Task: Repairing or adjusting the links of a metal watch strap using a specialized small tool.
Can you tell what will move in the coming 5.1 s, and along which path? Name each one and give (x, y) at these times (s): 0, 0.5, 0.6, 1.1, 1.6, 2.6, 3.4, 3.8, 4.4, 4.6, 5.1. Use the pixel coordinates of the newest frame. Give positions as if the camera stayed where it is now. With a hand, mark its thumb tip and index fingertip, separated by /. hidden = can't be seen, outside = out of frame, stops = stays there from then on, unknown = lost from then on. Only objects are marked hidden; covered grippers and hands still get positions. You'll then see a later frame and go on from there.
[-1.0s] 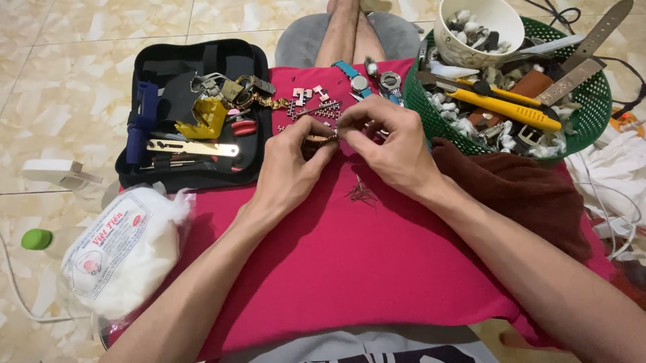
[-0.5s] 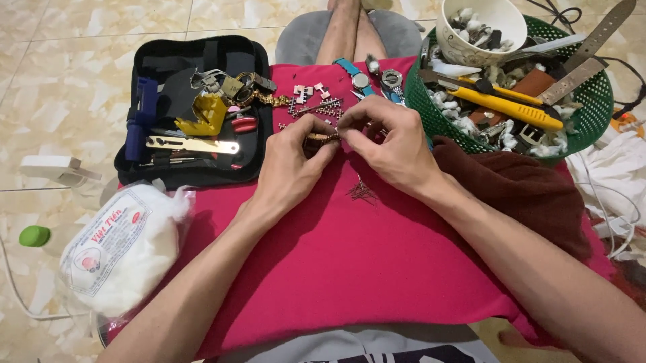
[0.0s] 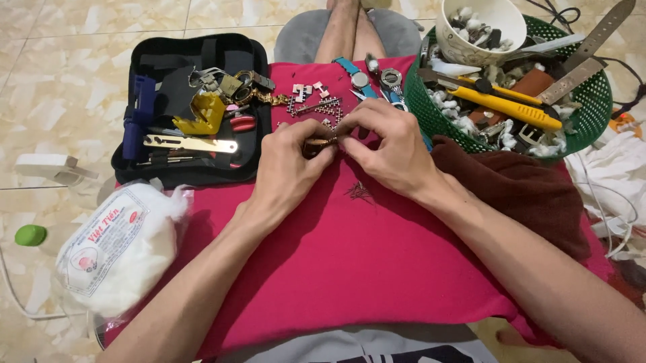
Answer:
small watchmaker's hammer with white tip: hidden (359, 117) (358, 117) (346, 122) (345, 124) (348, 122) (346, 126) stops
right hand: (348, 135)/(339, 133) (361, 129)/(366, 117) (362, 128)/(369, 116) (357, 126)/(355, 125) (357, 125)/(351, 127) (361, 121)/(352, 122) (357, 124)/(352, 127) (357, 124)/(351, 129) (356, 124)/(349, 128) (361, 122)/(352, 126) (356, 126)/(350, 128)

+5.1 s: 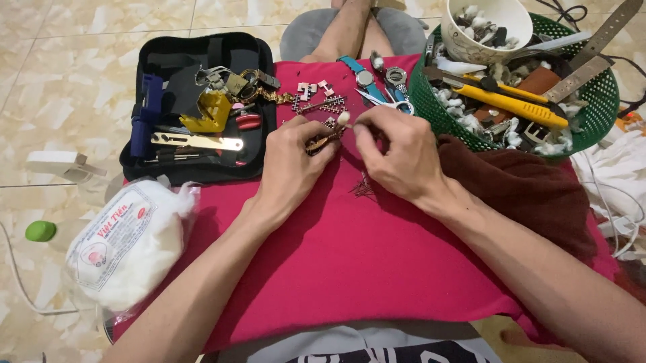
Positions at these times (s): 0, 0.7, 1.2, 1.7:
gold metal link watch: (321, 141) (316, 136) (313, 124) (316, 122)
small watchmaker's hammer with white tip: (348, 126) (357, 114) (362, 115) hidden
left hand: (334, 145)/(334, 136) (333, 135)/(336, 129) (300, 106)/(318, 103) (292, 107)/(304, 88)
right hand: (359, 124)/(353, 125) (368, 114)/(364, 115) (371, 120)/(370, 115) (342, 148)/(334, 115)

